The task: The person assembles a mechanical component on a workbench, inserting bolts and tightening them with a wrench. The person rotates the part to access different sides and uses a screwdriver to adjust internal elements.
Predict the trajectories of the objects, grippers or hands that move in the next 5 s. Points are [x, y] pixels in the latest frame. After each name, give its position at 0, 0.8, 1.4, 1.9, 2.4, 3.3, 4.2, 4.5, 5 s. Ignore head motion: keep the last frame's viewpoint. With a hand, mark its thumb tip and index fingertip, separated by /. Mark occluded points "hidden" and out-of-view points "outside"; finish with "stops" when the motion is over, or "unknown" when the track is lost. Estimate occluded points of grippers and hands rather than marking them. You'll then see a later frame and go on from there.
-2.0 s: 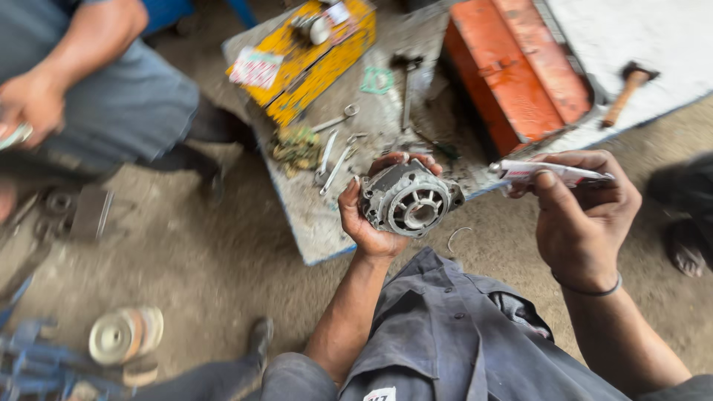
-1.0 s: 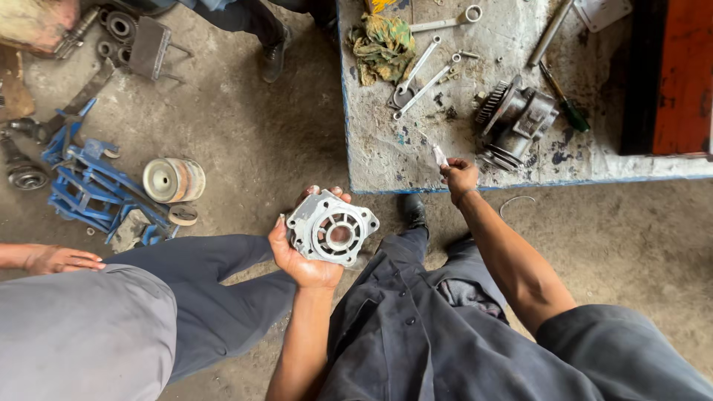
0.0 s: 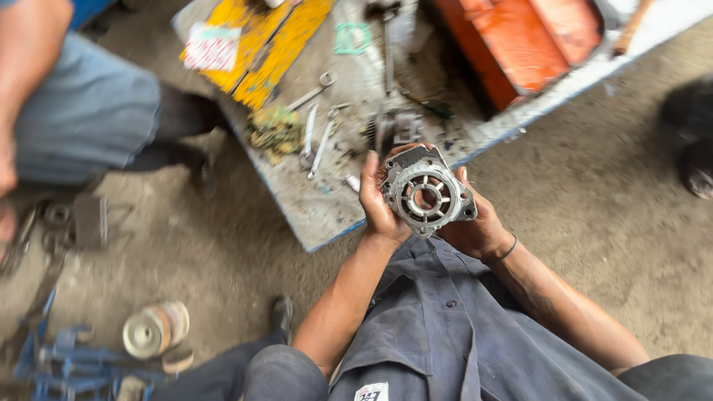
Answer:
silver aluminium end cover: [427, 195] [485, 172] [460, 150] [466, 154] [460, 149] [455, 149] stops
dark metal compressor body with gear: [399, 129] [399, 129] [399, 129] [394, 195] [398, 191] [413, 180] [422, 169] [422, 165] [440, 136]
left hand: [370, 153]/[416, 146] [439, 150]/[433, 130] [423, 162]/[392, 143] [411, 159]/[390, 143] [410, 159]/[391, 144] [412, 159]/[391, 144] [413, 160]/[392, 145] [413, 161]/[393, 146] [439, 152]/[417, 117]
right hand: [466, 165]/[417, 165] [500, 162]/[486, 153] [468, 147]/[463, 140] [475, 151]/[470, 145] [466, 149]/[464, 139] [459, 149]/[459, 138] [456, 155]/[458, 143] [454, 156]/[456, 141] [452, 156]/[452, 143]

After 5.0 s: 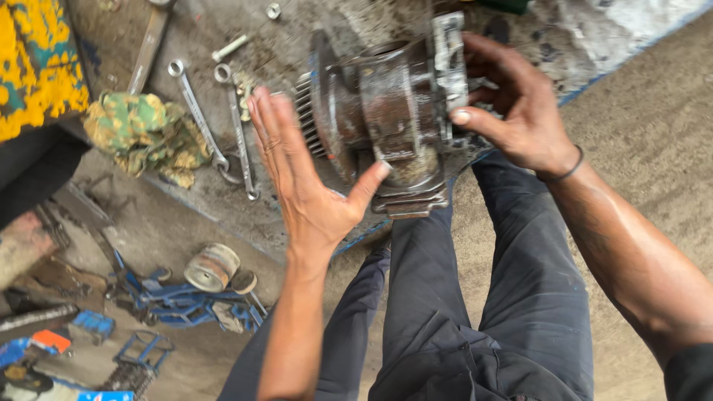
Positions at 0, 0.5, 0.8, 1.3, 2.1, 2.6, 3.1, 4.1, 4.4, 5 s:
silver aluminium end cover: [450, 78] [440, 76] [440, 79] [447, 83] [431, 70] [433, 64] [427, 76] [483, 109] [494, 110] [469, 101]
dark metal compressor body with gear: [384, 115] [393, 113] [393, 115] [401, 115] [424, 105] [421, 107] [386, 108] [412, 145] [420, 141] [405, 131]
left hand: [392, 160]/[274, 91] [401, 172]/[382, 28] [402, 173]/[382, 36] [410, 172]/[390, 38] [445, 154]/[416, 5] [449, 139]/[416, 6] [418, 186]/[321, 169] [469, 219]/[430, 189] [527, 199]/[451, 193] [447, 226]/[420, 222]
right hand: [450, 119]/[463, 32] [449, 120]/[454, 35] [450, 121]/[451, 42] [455, 123]/[453, 51] [454, 144]/[468, 76] [456, 127]/[457, 77] [453, 144]/[452, 86] [476, 126]/[449, 67] [467, 92]/[441, 75] [522, 106]/[508, 87]

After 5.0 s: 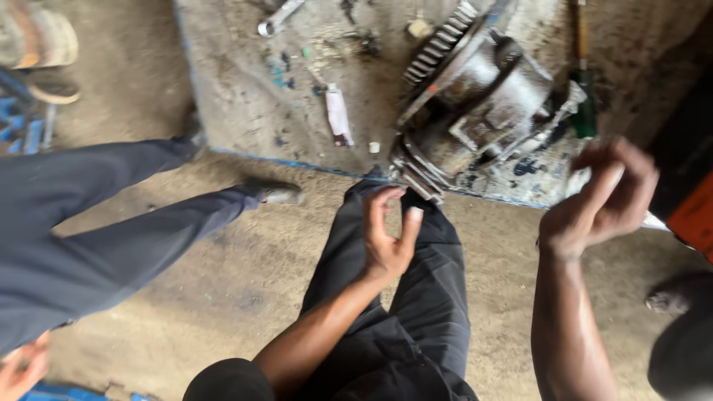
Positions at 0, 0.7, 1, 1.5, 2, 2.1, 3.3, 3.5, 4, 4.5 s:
short steel bolt: hidden hidden hidden hidden hidden hidden [464, 249] [507, 196] [504, 181] [495, 183]
left hand: [415, 208]/[396, 189] [356, 9]/outside outside [356, 112]/[349, 95] [361, 50]/[358, 23] [357, 46]/[363, 19] [459, 247]/[462, 221] [471, 183]/[480, 156] [473, 135]/[488, 88] [513, 108]/[541, 55]
right hand: [612, 165]/[600, 147] [486, 230]/[484, 225] [484, 228]/[483, 224] [458, 230]/[463, 219] [479, 235]/[481, 227] [478, 233]/[482, 225] [469, 256]/[477, 243] [502, 209]/[512, 199] [499, 193]/[515, 185] [489, 190]/[499, 188]

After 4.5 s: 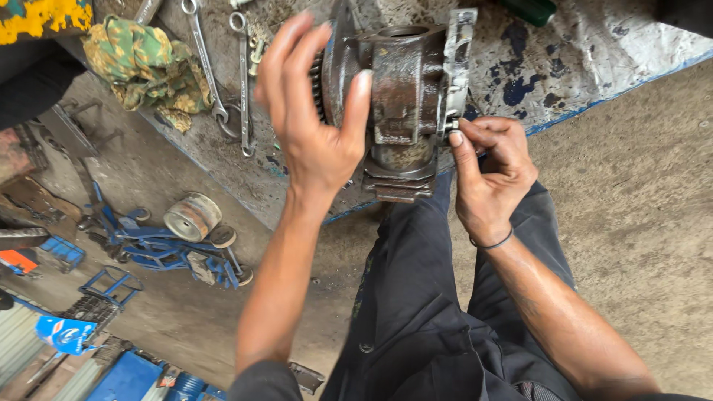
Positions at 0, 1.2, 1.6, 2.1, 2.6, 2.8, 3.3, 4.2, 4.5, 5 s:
left hand: [361, 81]/[320, 38] [388, 75]/[358, 33] [390, 72]/[352, 26] [388, 72]/[347, 22] [388, 70]/[351, 21] [385, 65]/[349, 17] stops
right hand: [452, 136]/[461, 126] [458, 130]/[468, 138] [456, 131]/[465, 130] [451, 136]/[458, 133] [461, 130]/[463, 130] [460, 128]/[464, 129] [459, 124]/[462, 126] [471, 126]/[474, 116] [462, 127]/[466, 125] [469, 127]/[469, 127]

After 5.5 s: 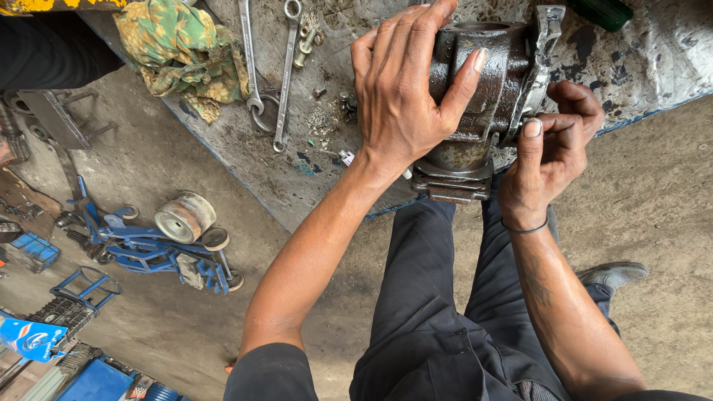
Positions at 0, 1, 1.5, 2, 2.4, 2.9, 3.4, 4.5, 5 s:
short steel bolt: [526, 123] [532, 125] hidden hidden hidden [506, 127] stops
short steel bolt: hidden hidden hidden hidden [328, 148] [523, 194] [551, 58] [538, 63] [537, 53]
left hand: [480, 61]/[452, 1] [487, 58]/outside [485, 72]/[456, 17] [311, 151]/[296, 135] [335, 153]/[325, 139] [518, 200]/[524, 176] [473, 48]/outside unknown
right hand: [532, 126]/[528, 128] [537, 133]/[537, 129] [544, 137]/[545, 136] [524, 138]/[532, 136] [554, 160]/[551, 155] [528, 201]/[539, 188] [554, 72]/[571, 51] [533, 81]/[541, 63] [541, 56]/[544, 67]

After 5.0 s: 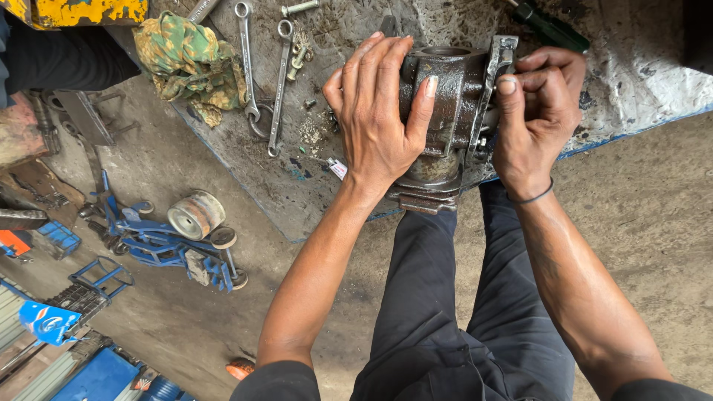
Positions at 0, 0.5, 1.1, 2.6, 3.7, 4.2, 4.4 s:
short steel bolt: [501, 80] [503, 94] [516, 89] [482, 87] stops
short steel bolt: hidden hidden hidden [434, 216] [511, 227] [563, 194] [576, 188]
left hand: [432, 84]/[406, 43] [436, 86]/[408, 43] [282, 136]/[271, 120] [415, 215]/[422, 199] [485, 225]/[485, 210] [510, 251]/[514, 242] [539, 232]/[542, 211]
right hand: [504, 82]/[511, 92] [504, 97]/[507, 87] [514, 89]/[523, 83] [451, 221]/[446, 200] [523, 232]/[524, 222] [577, 204]/[579, 188] [597, 193]/[588, 182]

